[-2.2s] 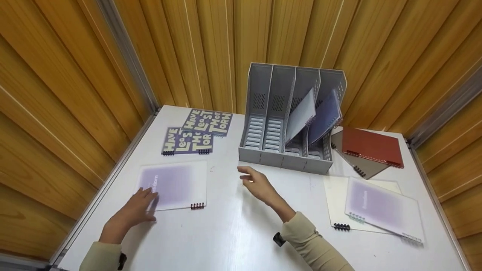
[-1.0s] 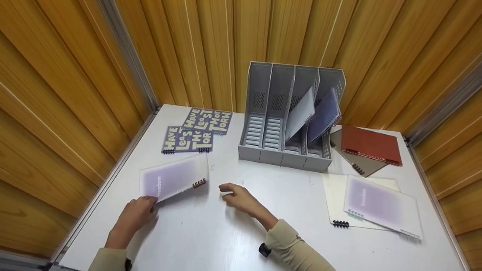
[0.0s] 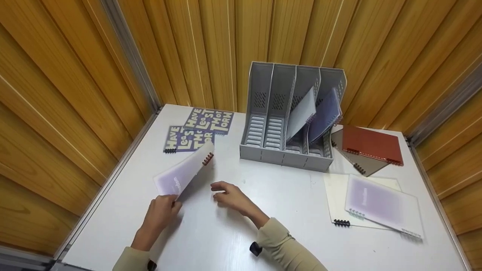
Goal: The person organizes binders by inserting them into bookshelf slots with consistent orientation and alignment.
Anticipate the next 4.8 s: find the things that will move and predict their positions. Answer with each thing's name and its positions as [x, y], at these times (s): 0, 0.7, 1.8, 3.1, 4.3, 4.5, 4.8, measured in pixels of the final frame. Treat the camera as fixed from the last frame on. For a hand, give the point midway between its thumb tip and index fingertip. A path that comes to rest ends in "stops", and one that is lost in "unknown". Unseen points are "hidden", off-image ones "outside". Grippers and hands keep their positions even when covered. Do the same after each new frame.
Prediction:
purple gradient notebook with red rings: [184, 172] [200, 172] [214, 170] [256, 143] [293, 133] [299, 130] [311, 125]
left hand: [179, 208] [196, 211] [214, 210] [236, 175] [248, 140] stops
right hand: [216, 193] [211, 189] [224, 185] [266, 163] [303, 156] [308, 155] [317, 151]

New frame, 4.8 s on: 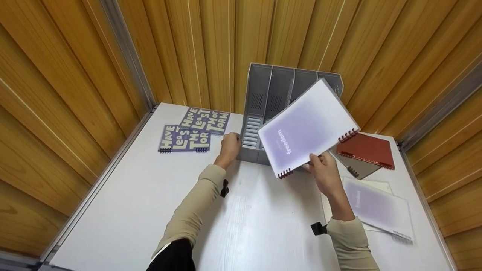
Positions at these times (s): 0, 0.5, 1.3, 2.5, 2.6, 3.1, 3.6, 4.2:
purple gradient notebook with red rings: [308, 128] [327, 124] [332, 124] [299, 111] [298, 111] [300, 107] [297, 106] [301, 112]
right hand: [313, 154] [331, 157] [333, 156] [299, 134] [297, 133] [294, 132] [293, 132] [299, 135]

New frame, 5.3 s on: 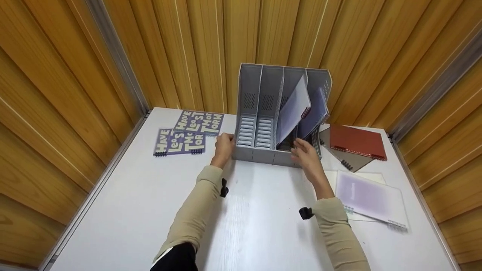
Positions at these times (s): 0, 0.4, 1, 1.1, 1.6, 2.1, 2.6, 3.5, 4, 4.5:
purple gradient notebook with pale rings: [371, 199] [371, 199] [371, 199] [371, 199] [371, 199] [371, 199] [362, 200] [358, 197] [354, 193] [350, 191]
left hand: [239, 142] [251, 142] [319, 199] [325, 202] [341, 205] [348, 218] [343, 219] [339, 211] [337, 207] [329, 201]
right hand: [302, 147] [341, 173] [381, 221] [382, 225] [387, 228] [386, 227] [384, 224] [386, 223] [376, 217] [361, 205]

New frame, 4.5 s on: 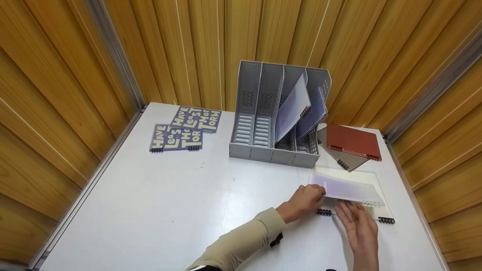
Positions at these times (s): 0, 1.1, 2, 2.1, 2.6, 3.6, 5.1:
purple gradient notebook with pale rings: [347, 190] [338, 184] [317, 163] [314, 160] [305, 153] [290, 125] [269, 115]
left hand: [325, 199] [311, 198] [235, 137] stops
right hand: [357, 204] [345, 197] [325, 180] [322, 178] [310, 170] [292, 140] [273, 133]

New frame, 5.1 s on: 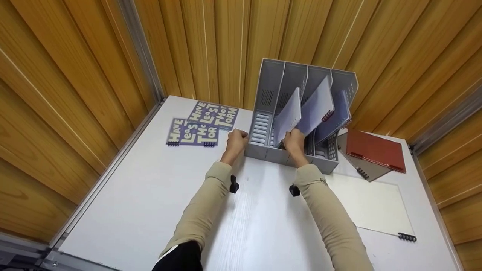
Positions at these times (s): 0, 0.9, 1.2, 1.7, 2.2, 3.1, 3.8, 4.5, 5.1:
left hand: [252, 138] [252, 138] [252, 139] [251, 139] [252, 138] [252, 138] [252, 140] [252, 143] [274, 146]
right hand: [291, 135] [292, 128] [293, 127] [291, 126] [290, 126] [291, 127] [318, 163] [366, 201] [376, 221]

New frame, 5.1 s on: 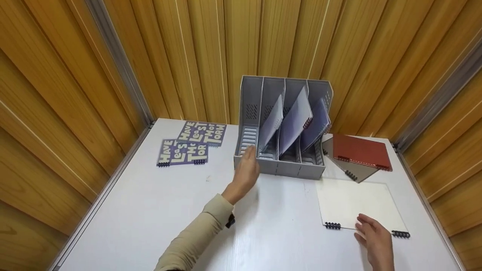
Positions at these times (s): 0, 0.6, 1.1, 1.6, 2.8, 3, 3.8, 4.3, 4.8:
cream notebook with black rings: [360, 206] [360, 206] [360, 206] [360, 206] [356, 213] [355, 213] [359, 200] [340, 190] [320, 182]
left hand: [261, 157] [329, 221] [336, 226] [339, 223] [322, 226] [323, 230] [301, 186] [244, 152] [240, 156]
right hand: [368, 222] [379, 231] [382, 235] [381, 237] [370, 229] [371, 230] [373, 219] [355, 206] [330, 201]

